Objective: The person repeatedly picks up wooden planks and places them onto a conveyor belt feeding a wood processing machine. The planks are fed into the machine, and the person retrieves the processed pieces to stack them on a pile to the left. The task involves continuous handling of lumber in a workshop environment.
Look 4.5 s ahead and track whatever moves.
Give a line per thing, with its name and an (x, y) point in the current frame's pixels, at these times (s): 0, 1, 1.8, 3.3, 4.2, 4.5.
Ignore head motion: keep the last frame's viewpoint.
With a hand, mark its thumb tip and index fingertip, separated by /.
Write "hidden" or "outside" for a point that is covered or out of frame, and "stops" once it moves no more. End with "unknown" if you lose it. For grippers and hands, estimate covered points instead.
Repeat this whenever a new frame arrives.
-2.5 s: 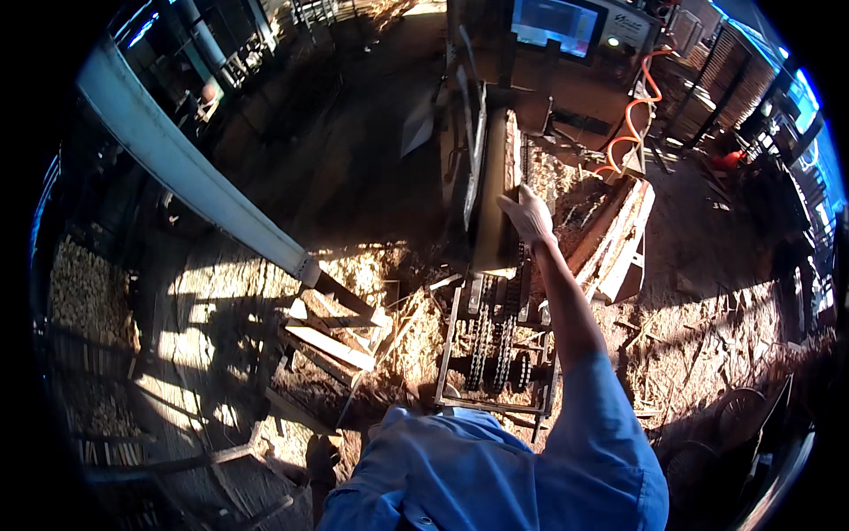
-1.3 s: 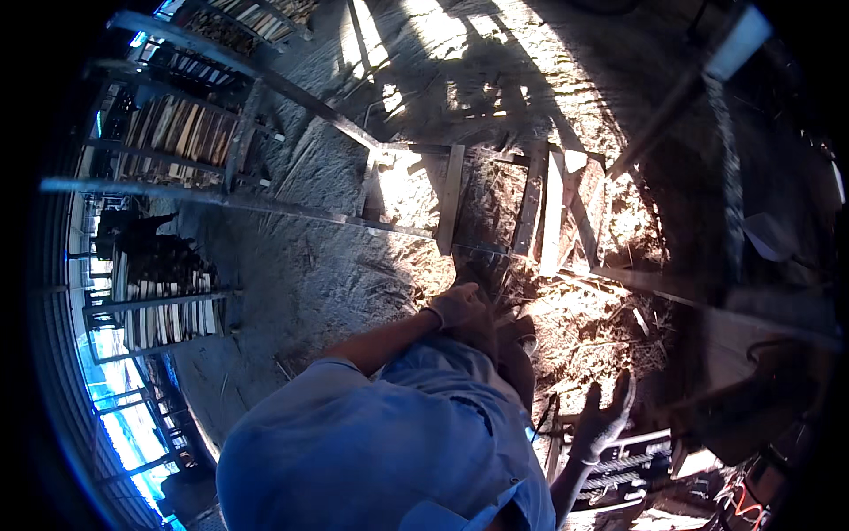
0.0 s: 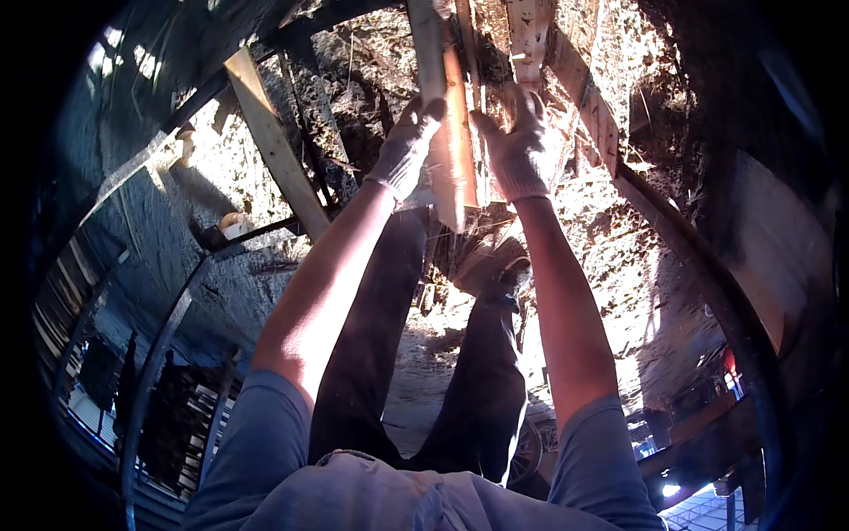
plank with dark bark edge: (458, 126) (439, 160) hidden hidden outside (755, 463)
flat bark-edged wooden plank: (444, 122) (407, 146) hidden hidden hidden hidden
long bark-edged wooden plank: (432, 106) (379, 146) hidden hidden hidden hidden
left hand: (430, 104)/(431, 94) (404, 233)/(424, 220) outside outside outside outside
right hand: (469, 116)/(514, 84) (418, 290)/(457, 217) outside outside outside/(697, 511) (760, 435)/(753, 425)

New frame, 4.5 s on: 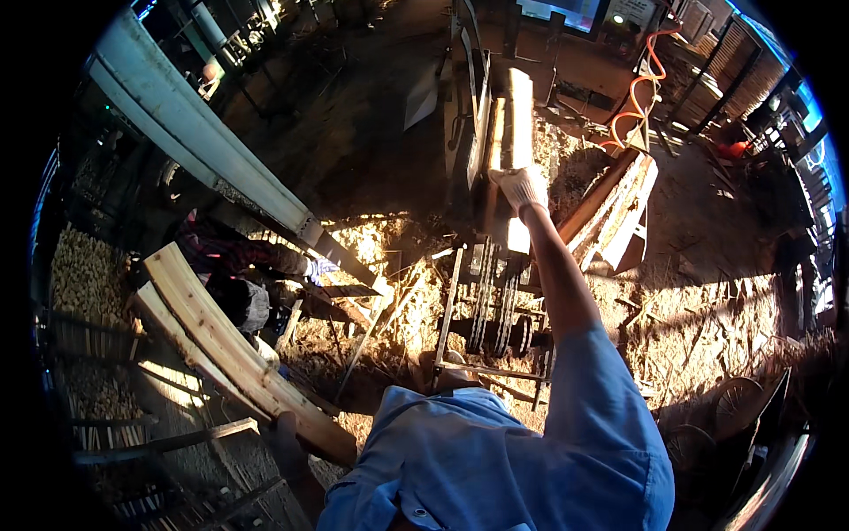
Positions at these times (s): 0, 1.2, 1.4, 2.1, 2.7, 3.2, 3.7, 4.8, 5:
plank with dark bark edge: (520, 157) (506, 117) (506, 117) (506, 117) hidden hidden hidden hidden hidden
flat bark-edged wooden plank: (239, 342) (484, 203) (483, 204) (513, 186) (496, 148) (496, 148) hidden hidden hidden
long bark-edged wooden plank: (219, 365) (486, 250) (479, 256) (444, 187) (457, 193) (524, 155) hidden (494, 164) (494, 164)
left hand: (285, 416)/(269, 400) (458, 299)/(429, 239) (465, 290)/(434, 230) (421, 270)/(412, 213) (427, 276)/(442, 234) (462, 306)/(464, 275) (389, 396)/(384, 391) (340, 411)/(339, 402) (348, 402)/(349, 393)
right hand: (497, 172)/(511, 181) (472, 262)/(473, 252) (481, 246)/(473, 254) (517, 183)/(519, 179) (482, 187)/(493, 175) (522, 155)/(529, 154) (516, 197)/(530, 182) (452, 305)/(460, 282) (469, 276)/(472, 256)

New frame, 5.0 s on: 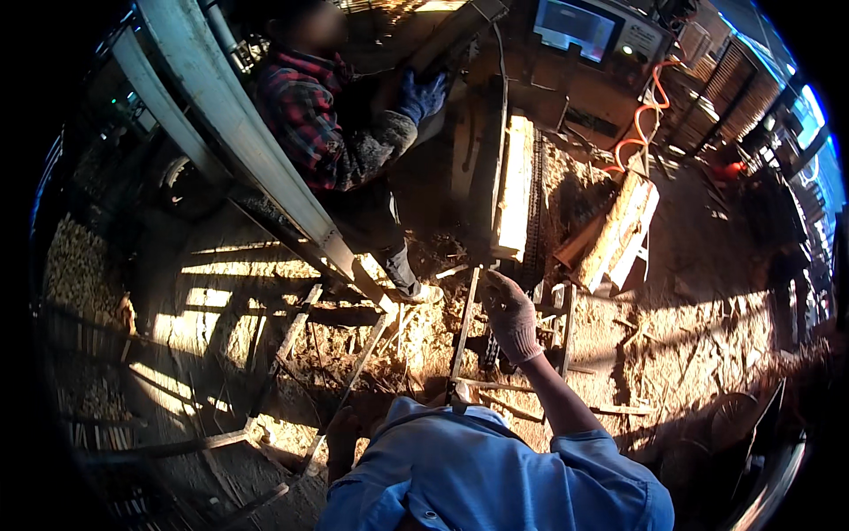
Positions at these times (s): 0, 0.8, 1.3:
left hand: (354, 418)/(354, 409) (363, 395)/(360, 385) (380, 404)/(376, 398)
right hand: (485, 293)/(488, 274) (471, 302)/(476, 280) (499, 320)/(504, 306)

